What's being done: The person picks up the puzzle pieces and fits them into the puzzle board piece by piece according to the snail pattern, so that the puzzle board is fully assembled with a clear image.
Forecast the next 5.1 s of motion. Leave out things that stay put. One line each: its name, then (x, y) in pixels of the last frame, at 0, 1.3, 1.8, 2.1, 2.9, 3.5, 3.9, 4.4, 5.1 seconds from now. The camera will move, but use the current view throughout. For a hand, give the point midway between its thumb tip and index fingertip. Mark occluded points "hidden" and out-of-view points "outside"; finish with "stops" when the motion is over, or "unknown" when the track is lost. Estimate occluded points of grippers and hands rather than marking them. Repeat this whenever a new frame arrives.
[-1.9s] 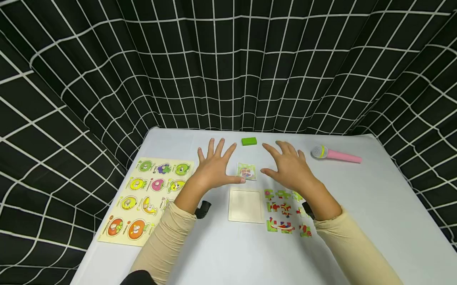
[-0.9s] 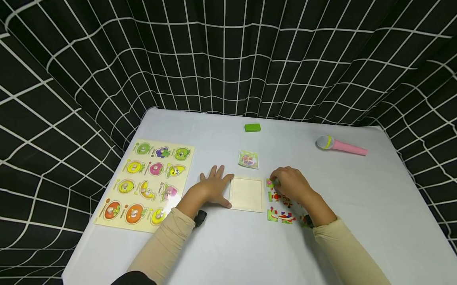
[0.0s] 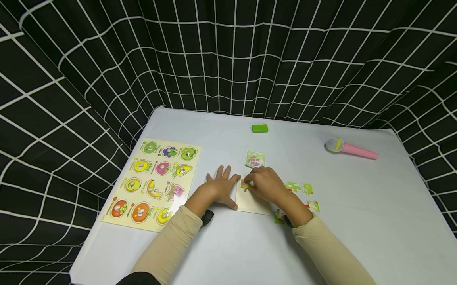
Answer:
green jigsaw edge piece: (293, 187) (291, 185) (291, 188) (289, 187) (256, 185) stops
right hand: (251, 186) (292, 187) (300, 189) (300, 189) (264, 186) (258, 187) (260, 188) (302, 187) (314, 191)

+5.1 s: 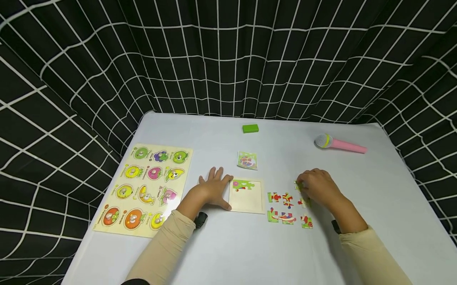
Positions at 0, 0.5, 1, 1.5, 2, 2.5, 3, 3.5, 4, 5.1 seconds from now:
green jigsaw corner piece with white spots: (298, 185) (294, 184) (258, 188) stops
red and green jigsaw edge piece: (273, 197) (273, 197) (273, 197) (273, 197) (273, 197) (273, 197) (273, 197) (259, 195) (237, 193) (238, 193)
right hand: (305, 187) (300, 185) (264, 188) (261, 187) (262, 187) (278, 193) (279, 197) (264, 196) (242, 195) (244, 196)

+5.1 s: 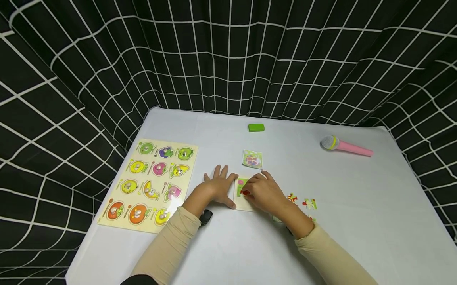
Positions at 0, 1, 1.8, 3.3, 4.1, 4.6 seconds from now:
red and yellow jigsaw center piece: (292, 198) (292, 201) (278, 196) (251, 193) stops
right hand: (250, 195) (299, 201) (284, 198) (277, 198) (319, 207) (314, 204)

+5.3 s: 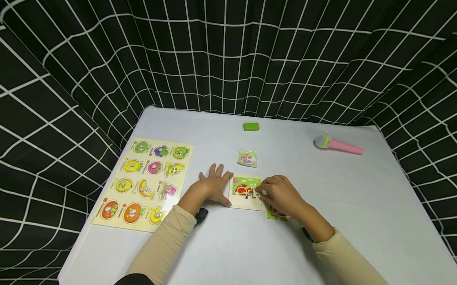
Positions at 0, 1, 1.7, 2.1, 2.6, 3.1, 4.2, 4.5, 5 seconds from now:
green jigsaw corner piece with red tip: (271, 215) (271, 215) (271, 215) (271, 214) (269, 214) (239, 200) stops
right hand: (263, 196) (262, 195) (272, 208) (276, 216) (274, 213) (248, 203) (245, 209) (270, 206) (289, 218)

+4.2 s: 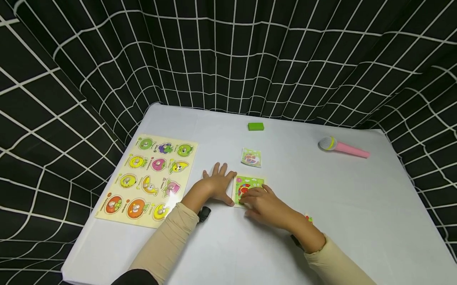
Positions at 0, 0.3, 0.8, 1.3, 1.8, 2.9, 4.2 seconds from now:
red, blue and white striped jigsaw piece: hidden hidden (287, 215) (282, 211) (253, 201) (249, 201) (249, 201)
green and red jigsaw corner piece: (308, 219) hidden hidden hidden hidden hidden (285, 216)
right hand: (248, 209) (273, 207) (293, 219) (286, 213) (260, 205) (266, 211) (288, 217)

